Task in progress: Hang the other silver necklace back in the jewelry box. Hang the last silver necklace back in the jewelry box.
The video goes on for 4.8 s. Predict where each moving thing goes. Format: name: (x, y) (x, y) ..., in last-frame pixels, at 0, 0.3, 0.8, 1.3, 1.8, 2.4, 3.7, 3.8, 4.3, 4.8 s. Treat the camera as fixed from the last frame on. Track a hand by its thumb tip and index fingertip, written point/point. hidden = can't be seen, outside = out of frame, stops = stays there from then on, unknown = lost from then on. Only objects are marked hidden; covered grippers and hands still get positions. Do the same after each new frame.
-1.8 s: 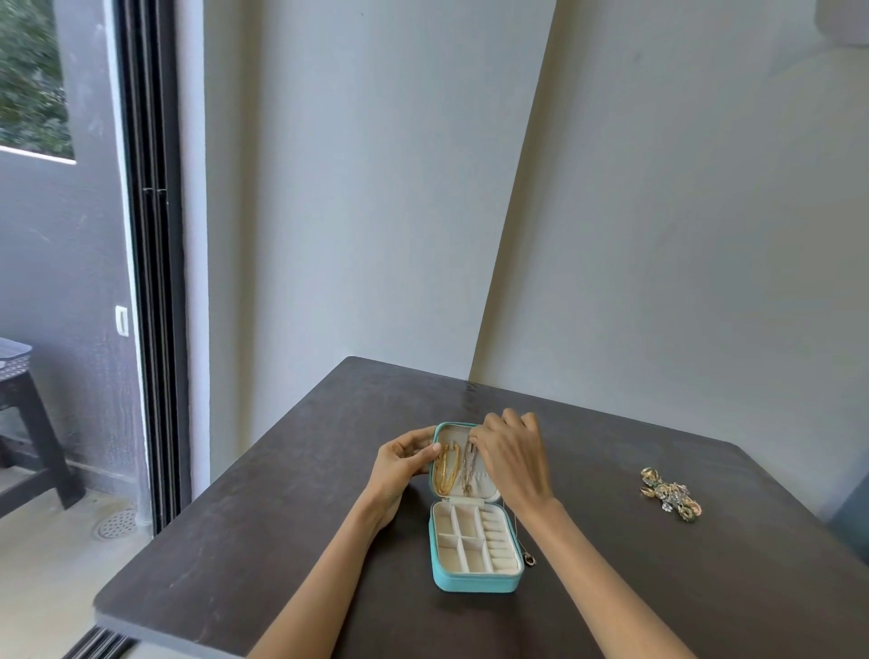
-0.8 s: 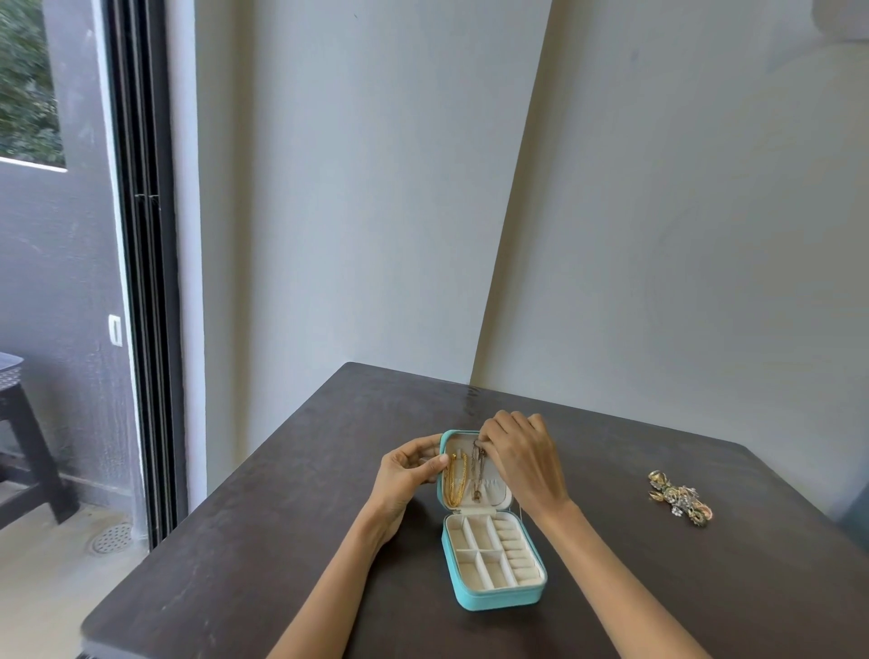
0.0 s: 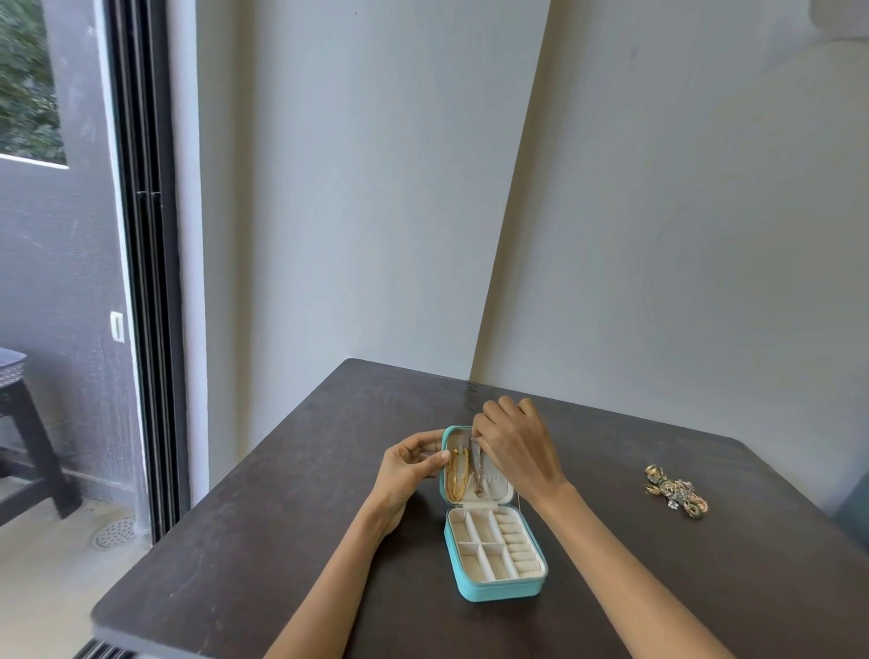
thin rose-silver pendant necklace: (519, 504) (519, 504) (519, 504) hidden hidden hidden (545, 491) (547, 491) (655, 525) (715, 603)
left hand: (448, 453)/(450, 436) (448, 454)/(449, 437) (447, 454)/(449, 436) (452, 461)/(455, 437) (449, 454)/(449, 435) (446, 453)/(444, 435) (466, 411)/(477, 397) (469, 412)/(481, 396) (544, 397)/(556, 438) (533, 377)/(542, 393)
right hand: (489, 437)/(491, 438) (492, 439)/(495, 438) (490, 441)/(493, 438) (499, 477)/(500, 471) (517, 495)/(501, 492) (521, 488)/(508, 482) (515, 459)/(526, 464) (514, 461)/(522, 476) (534, 408)/(536, 428) (559, 439)/(553, 446)

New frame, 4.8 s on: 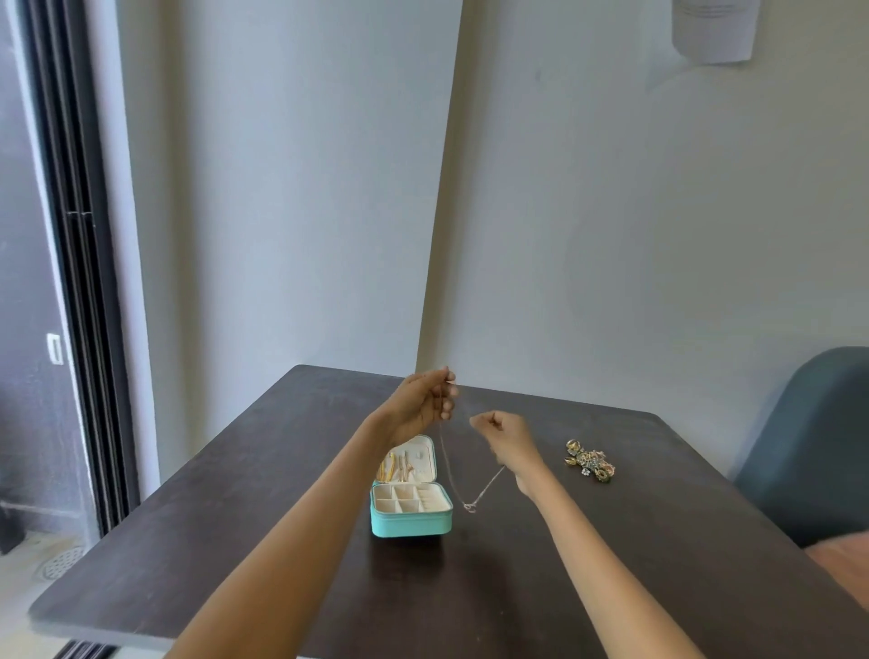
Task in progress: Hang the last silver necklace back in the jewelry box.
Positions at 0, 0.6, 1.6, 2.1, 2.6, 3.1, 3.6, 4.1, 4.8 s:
thin rose-silver pendant necklace: (466, 497) (474, 470) (461, 462) (469, 444) (452, 441) (460, 438) (465, 426) (453, 419) (454, 446)
left hand: (445, 367)/(451, 380) (468, 397)/(479, 427) (460, 419)/(470, 441) (471, 417)/(460, 448) (453, 410)/(456, 431) (460, 413)/(465, 430) (454, 415)/(458, 431) (449, 423)/(459, 429) (453, 445)/(466, 434)
right hand: (473, 421)/(468, 427) (470, 386)/(489, 415) (448, 434)/(459, 442) (472, 430)/(478, 428) (453, 438)/(444, 441) (471, 435)/(458, 438) (485, 413)/(481, 415) (460, 404)/(454, 406) (454, 421)/(454, 425)

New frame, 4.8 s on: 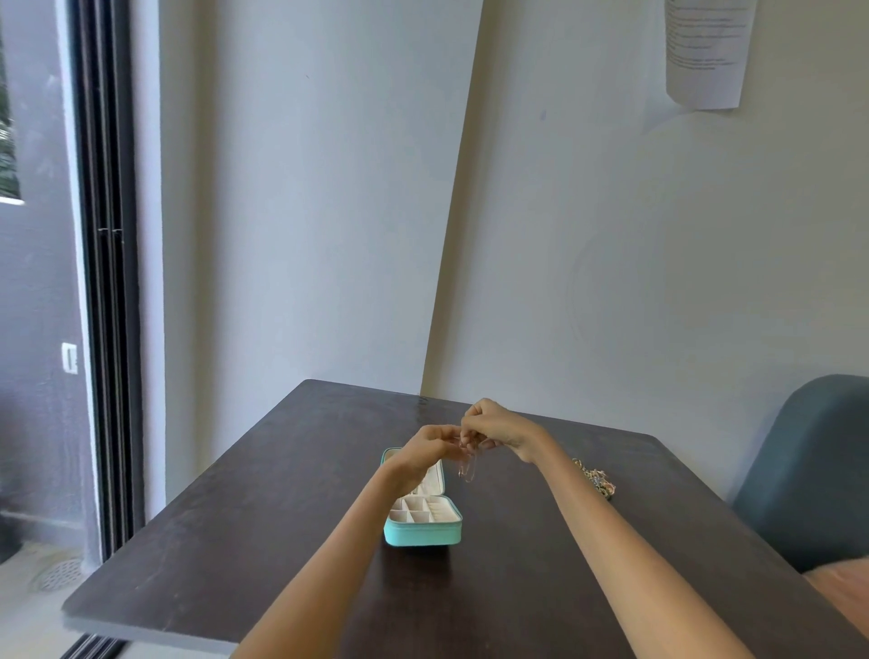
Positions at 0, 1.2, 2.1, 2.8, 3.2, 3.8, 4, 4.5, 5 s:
thin rose-silver pendant necklace: (466, 458) (455, 457) (456, 459) (442, 453) (436, 459) (437, 473) stops
left hand: (465, 458)/(477, 447) (454, 442)/(459, 426) (459, 436)/(456, 445) (395, 445)/(383, 437) (392, 464)/(392, 468) (393, 454)/(398, 447) stops
right hand: (466, 434)/(467, 438) (464, 431)/(457, 416) (452, 437)/(451, 439) (443, 434)/(441, 442) (438, 439)/(437, 446) (438, 452)/(438, 457) (433, 447)/(435, 449) (430, 455)/(433, 452) (447, 455)/(446, 453)

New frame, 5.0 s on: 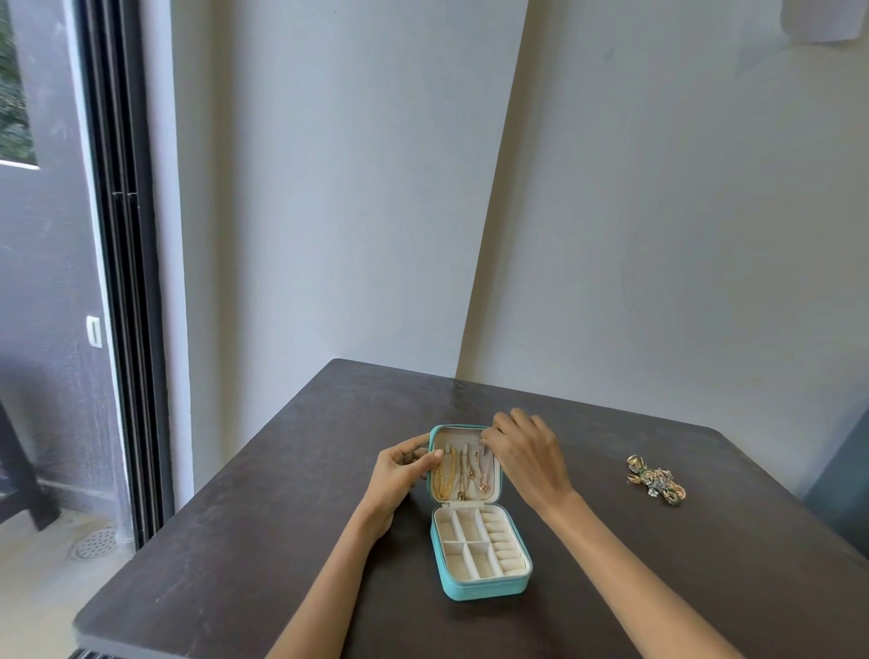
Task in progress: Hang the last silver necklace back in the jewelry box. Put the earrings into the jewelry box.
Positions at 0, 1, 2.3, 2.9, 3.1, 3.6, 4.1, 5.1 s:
rose-gold earring: hidden hidden hidden hidden hidden hidden (683, 493) (649, 489)
left hand: (440, 451)/(445, 436) (440, 454)/(446, 437) (433, 449)/(423, 431) (413, 464)/(412, 457) (415, 455)/(418, 457) (597, 475)/(606, 465) (618, 485)/(626, 468) (643, 476)/(646, 480)
right hand: (497, 451)/(497, 450) (488, 451)/(494, 441) (514, 487)/(512, 481) (520, 506)/(505, 500) (523, 500)/(504, 500) (612, 502)/(599, 501) (699, 498)/(701, 489) (658, 489)/(652, 484)

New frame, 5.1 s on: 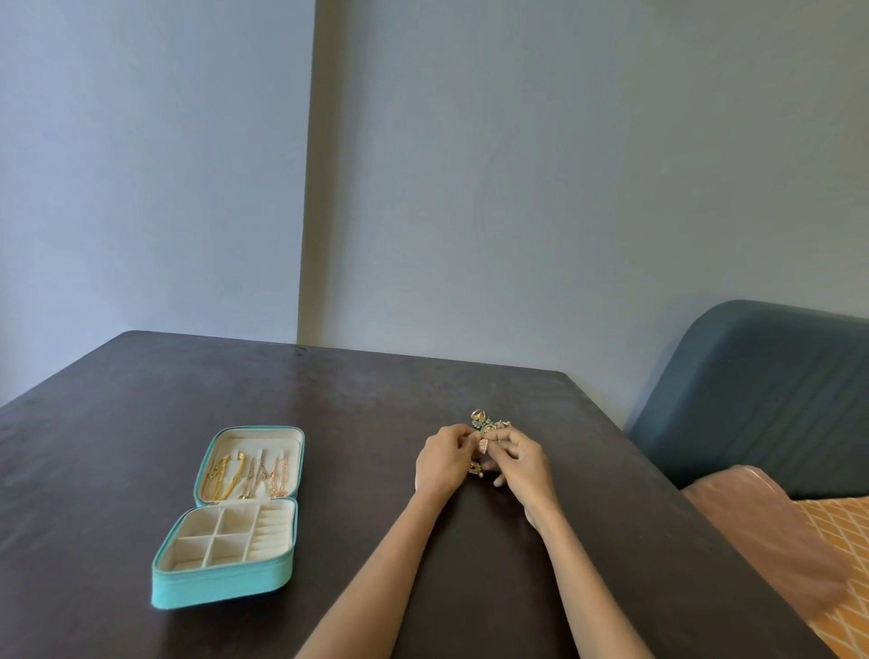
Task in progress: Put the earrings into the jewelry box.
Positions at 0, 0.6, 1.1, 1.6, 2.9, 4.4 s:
rose-gold earring: (483, 446) (464, 440) (468, 440) (467, 434) (455, 433) (326, 463)
rose-gold earring: hidden (504, 428) (507, 428) (506, 400) (467, 438) (354, 425)
left hand: (475, 433)/(480, 437) (457, 428)/(455, 419) (460, 428)/(477, 421) (461, 429)/(473, 407) (456, 419)/(472, 417) (336, 436)/(342, 433)
right hand: (488, 446)/(482, 441) (473, 463)/(477, 461) (513, 429)/(510, 421) (514, 399)/(505, 389) (468, 424)/(460, 413) (357, 397)/(353, 383)

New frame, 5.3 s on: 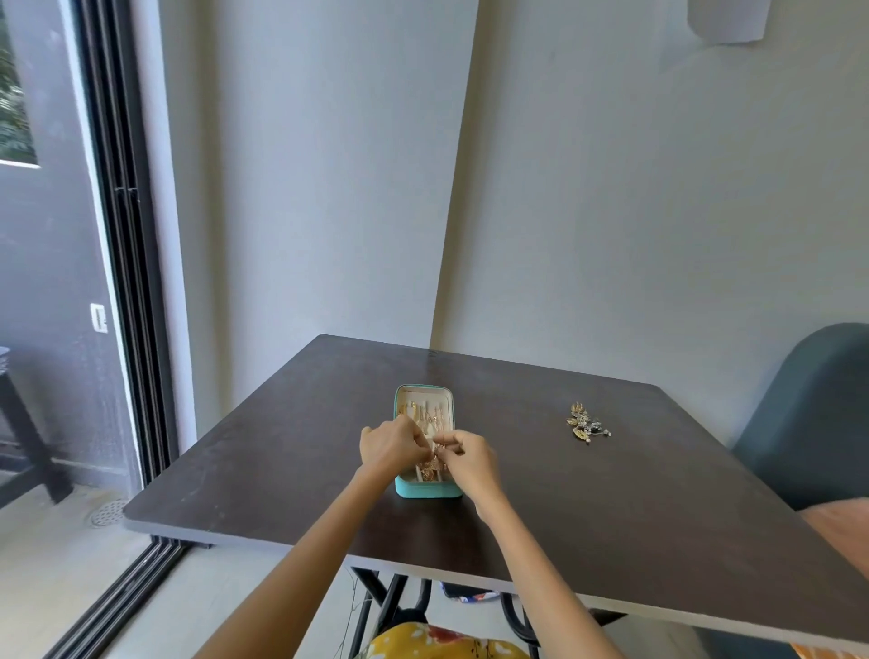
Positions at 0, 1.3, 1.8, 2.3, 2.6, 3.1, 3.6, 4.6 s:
rose-gold earring: (440, 452) (445, 469) (434, 474) stops
left hand: (424, 447)/(422, 447) (417, 461)/(422, 461) (424, 464)/(424, 454) (422, 470)/(423, 467) (415, 458)/(424, 457) (533, 422)/(541, 422) (567, 420)/(573, 409) (584, 423)/(590, 410)
right hand: (446, 448)/(434, 438) (445, 458)/(442, 448) (456, 457)/(452, 449) (435, 465)/(441, 452) (438, 467)/(439, 452) (542, 429)/(543, 430) (604, 425)/(600, 421) (604, 417)/(598, 421)

